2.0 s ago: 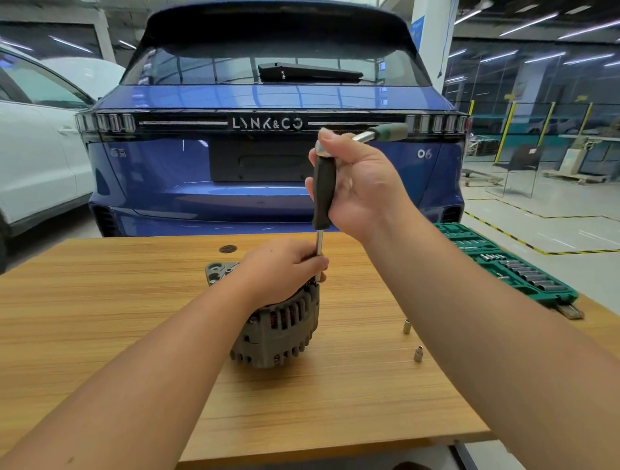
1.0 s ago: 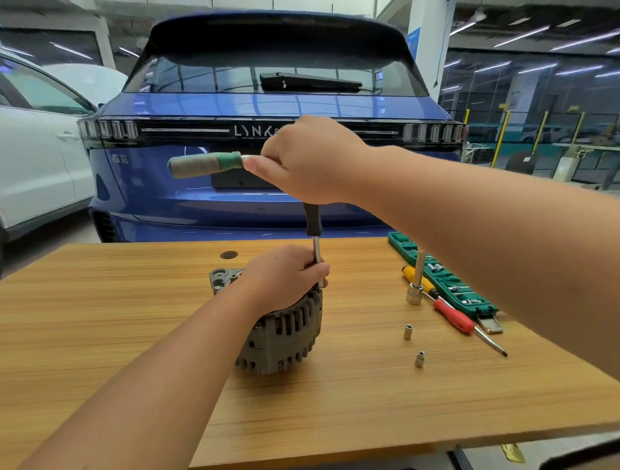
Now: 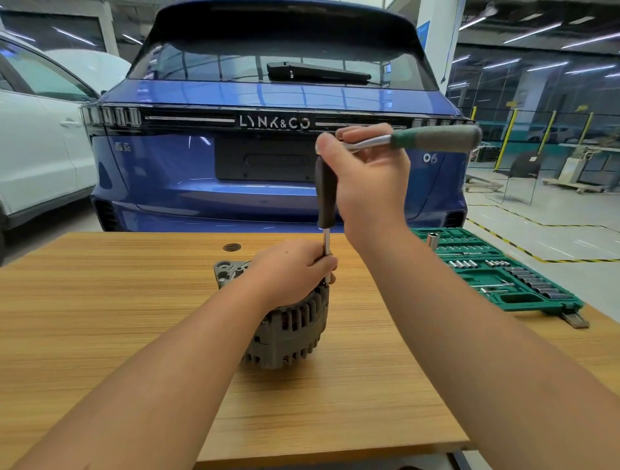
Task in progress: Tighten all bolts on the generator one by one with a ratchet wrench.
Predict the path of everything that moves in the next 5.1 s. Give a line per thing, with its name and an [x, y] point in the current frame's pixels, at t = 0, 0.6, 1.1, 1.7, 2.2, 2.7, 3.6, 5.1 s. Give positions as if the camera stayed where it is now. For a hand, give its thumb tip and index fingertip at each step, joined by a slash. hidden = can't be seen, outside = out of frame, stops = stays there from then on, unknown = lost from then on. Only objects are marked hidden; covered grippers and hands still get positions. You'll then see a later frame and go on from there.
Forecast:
ratchet wrench with green-gray handle and black extension: [354, 147] [276, 148] [333, 153] [329, 164] [302, 147] [330, 161] [293, 157] [303, 165]
right hand: [328, 142]/[344, 140] [285, 143]/[297, 171] [310, 140]/[303, 149] [333, 152]/[321, 155] [316, 146]/[303, 137] [300, 139]/[302, 158] [306, 153]/[299, 150] [324, 159]/[311, 159]

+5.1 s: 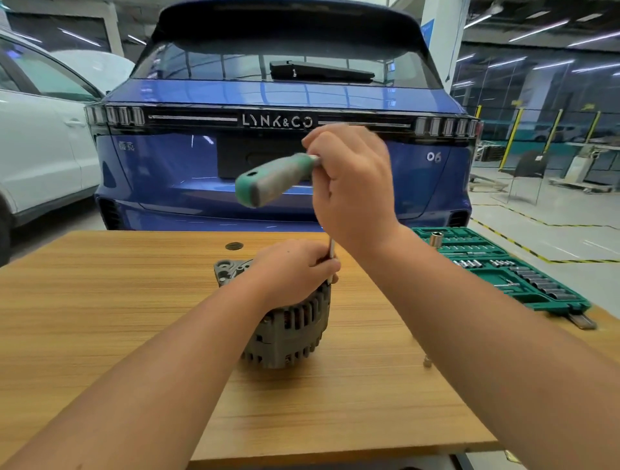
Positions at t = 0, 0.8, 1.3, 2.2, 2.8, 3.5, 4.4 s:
ratchet wrench with green-gray handle and black extension: [305, 163] [335, 152] [320, 142] [344, 152] [306, 149] [340, 168] [301, 148]
right hand: [326, 157]/[313, 156] [319, 144]/[311, 155] [337, 150]/[325, 141] [330, 144]/[321, 147] [304, 153]/[302, 138] [315, 146]/[316, 158] [308, 149]/[300, 146]

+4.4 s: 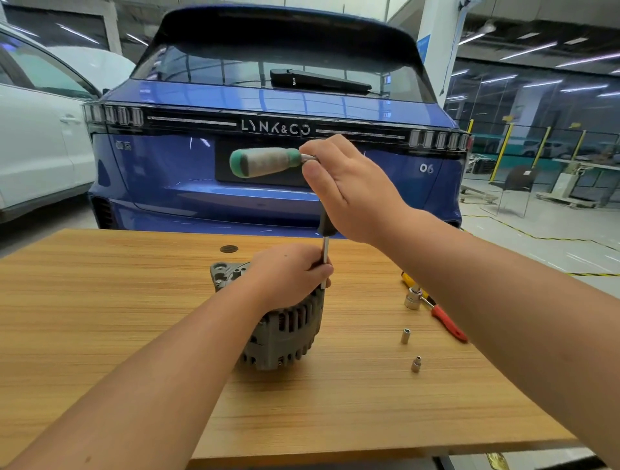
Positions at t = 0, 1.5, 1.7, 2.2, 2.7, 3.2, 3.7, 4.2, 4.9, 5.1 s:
ratchet wrench with green-gray handle and black extension: [300, 158] [302, 159] [298, 152] [348, 164] [300, 160] [288, 152] [338, 162] [290, 164] [333, 173] [338, 166]
right hand: [307, 160]/[299, 156] [315, 159]/[307, 158] [307, 154]/[323, 180] [342, 143]/[338, 149] [311, 163]/[297, 149] [301, 154]/[323, 178] [332, 143]/[336, 142] [295, 169]/[288, 156] [316, 156]/[310, 168] [330, 150]/[320, 154]

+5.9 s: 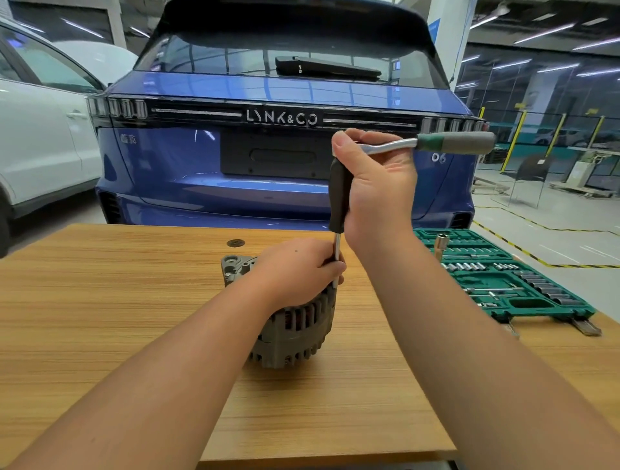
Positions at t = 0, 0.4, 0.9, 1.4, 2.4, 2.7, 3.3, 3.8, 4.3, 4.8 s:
ratchet wrench with green-gray handle and black extension: [366, 149] [350, 153] [356, 152] [349, 153] [379, 153] [364, 153] [364, 150] [347, 155] [372, 152] [347, 150]
left hand: [344, 258]/[344, 269] [345, 259]/[344, 269] [346, 254]/[340, 266] [342, 251]/[337, 265] [351, 257]/[333, 272] [347, 251]/[336, 259] [351, 250]/[339, 260] [342, 241]/[329, 254] [347, 247]/[337, 257] [344, 245]/[337, 256]
right hand: [334, 140]/[349, 137] [354, 136]/[347, 137] [356, 134]/[348, 150] [348, 144]/[345, 145] [351, 146]/[347, 155] [337, 162]/[342, 128] [342, 143]/[341, 158] [345, 153]/[329, 130] [341, 152]/[344, 131] [358, 140]/[339, 131]

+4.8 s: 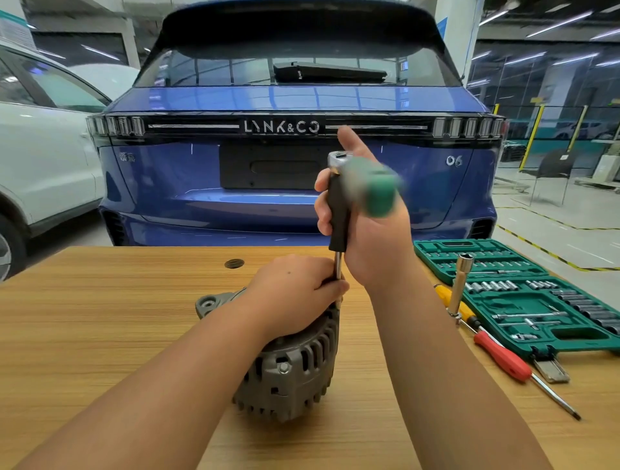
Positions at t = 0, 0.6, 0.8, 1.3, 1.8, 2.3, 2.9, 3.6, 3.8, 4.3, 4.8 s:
ratchet wrench with green-gray handle and black extension: [341, 165] [346, 161] [343, 162] [356, 162] [353, 163] [368, 164] [351, 165] [349, 166] [351, 165] [352, 165] [343, 168]
right hand: [354, 153]/[331, 142] [319, 186]/[318, 190] [323, 184]/[329, 145] [325, 170]/[324, 181] [356, 179]/[334, 139] [339, 164]/[336, 169] [369, 147]/[328, 150] [357, 174]/[333, 137] [366, 152]/[328, 157] [328, 181]/[336, 134] [343, 154]/[326, 172]

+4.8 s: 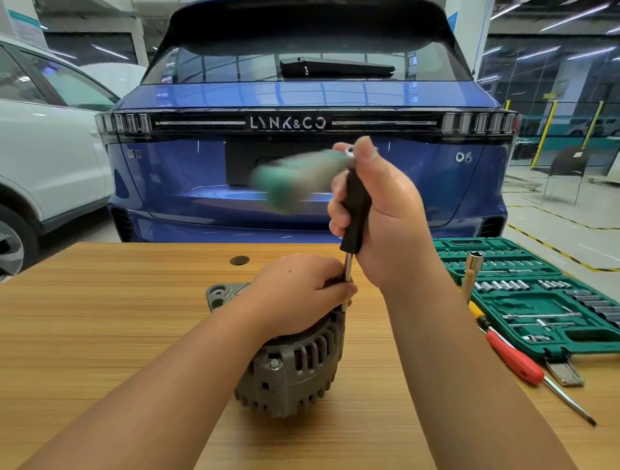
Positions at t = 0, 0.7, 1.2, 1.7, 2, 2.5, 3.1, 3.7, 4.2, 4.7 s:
ratchet wrench with green-gray handle and black extension: [349, 161] [359, 159] [371, 156] [351, 159] [343, 157] [361, 158] [367, 156] [350, 159] [366, 158] [370, 158]
right hand: [348, 146]/[330, 165] [378, 154]/[337, 135] [337, 162]/[336, 159] [380, 150]/[333, 134] [348, 146]/[340, 165] [341, 176]/[341, 129] [335, 166]/[337, 144] [372, 141]/[331, 140] [333, 173]/[343, 132] [344, 154]/[345, 169]

